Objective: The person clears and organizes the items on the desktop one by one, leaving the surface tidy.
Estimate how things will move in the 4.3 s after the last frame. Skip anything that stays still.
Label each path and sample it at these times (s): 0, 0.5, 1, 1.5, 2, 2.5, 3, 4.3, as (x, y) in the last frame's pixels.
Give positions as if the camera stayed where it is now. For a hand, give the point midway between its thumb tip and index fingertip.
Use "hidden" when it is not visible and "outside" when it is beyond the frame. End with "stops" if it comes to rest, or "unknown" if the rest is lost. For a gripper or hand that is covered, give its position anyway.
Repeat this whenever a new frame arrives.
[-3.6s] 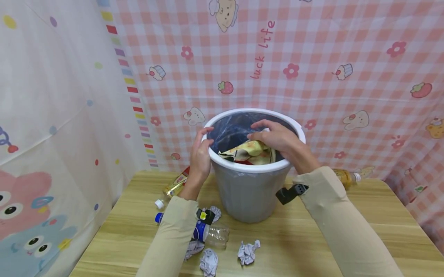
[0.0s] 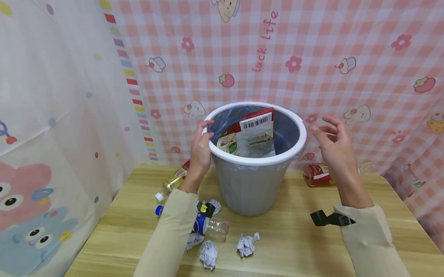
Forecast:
right hand: (312, 121) (324, 136) (328, 152) (325, 165) (324, 168) stops

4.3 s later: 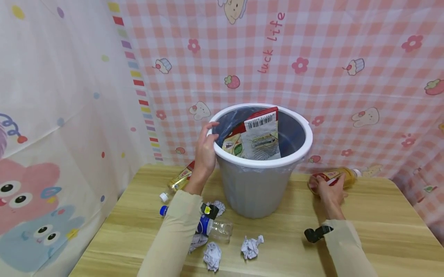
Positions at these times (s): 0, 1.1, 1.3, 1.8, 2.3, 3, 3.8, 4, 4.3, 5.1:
tea bottle with red and gold label: (334, 179) (338, 182) (341, 182) (344, 177) (345, 171) (344, 165) (342, 154) (341, 150) (342, 145) (336, 133)
right hand: (327, 172) (337, 177) (340, 177) (344, 173) (345, 168) (346, 163) (346, 152) (346, 149) (348, 144) (346, 133)

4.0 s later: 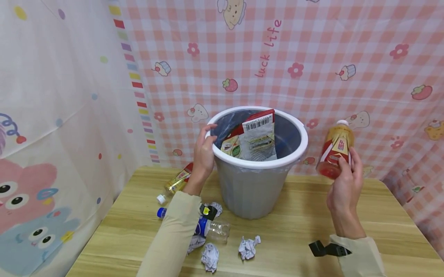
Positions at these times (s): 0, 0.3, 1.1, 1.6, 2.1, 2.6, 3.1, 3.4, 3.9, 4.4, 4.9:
tea bottle with red and gold label: (335, 151) (335, 145) (330, 134) (315, 125) (299, 119) (280, 118) (264, 125) (263, 128) (259, 135) (256, 138) (253, 144)
right hand: (340, 150) (341, 146) (340, 135) (326, 124) (306, 116) (282, 114) (264, 122) (261, 123) (256, 129) (254, 133) (252, 142)

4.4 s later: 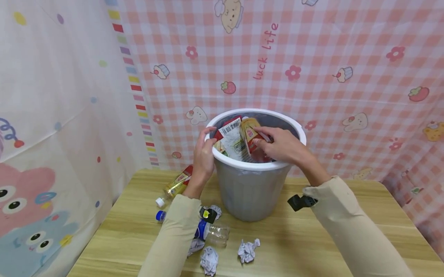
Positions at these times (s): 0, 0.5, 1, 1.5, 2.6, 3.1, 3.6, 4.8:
tea bottle with red and gold label: (254, 140) (251, 145) (255, 150) stops
right hand: (252, 134) (250, 144) (252, 143) (250, 141) (250, 140) (253, 155) (248, 179) (243, 226)

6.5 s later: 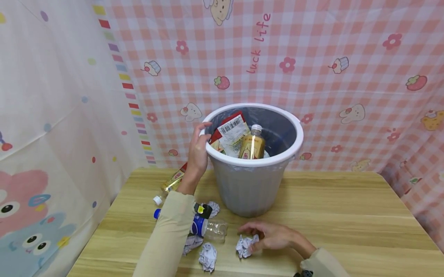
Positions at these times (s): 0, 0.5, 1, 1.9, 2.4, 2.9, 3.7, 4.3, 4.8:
crumpled white paper ball: (246, 246) (246, 246) (247, 246) (247, 245) (245, 241) (245, 235) (244, 228) (245, 226) (248, 220)
right hand: (242, 236) (241, 239) (242, 240) (241, 239) (240, 236) (240, 230) (240, 222) (240, 219) (243, 212)

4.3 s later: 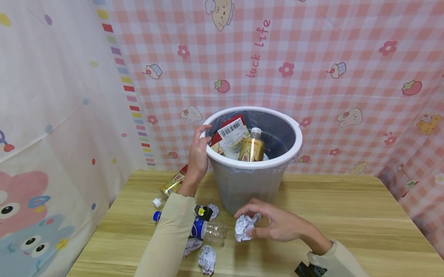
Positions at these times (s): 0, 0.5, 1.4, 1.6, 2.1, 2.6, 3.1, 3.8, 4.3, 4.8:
crumpled white paper ball: (245, 227) (248, 221) (259, 204) (261, 197) (265, 174) (265, 143) (258, 126) (249, 128) (249, 129) (231, 153)
right hand: (240, 221) (243, 214) (255, 198) (257, 192) (262, 170) (261, 139) (253, 124) (246, 126) (247, 128) (251, 119)

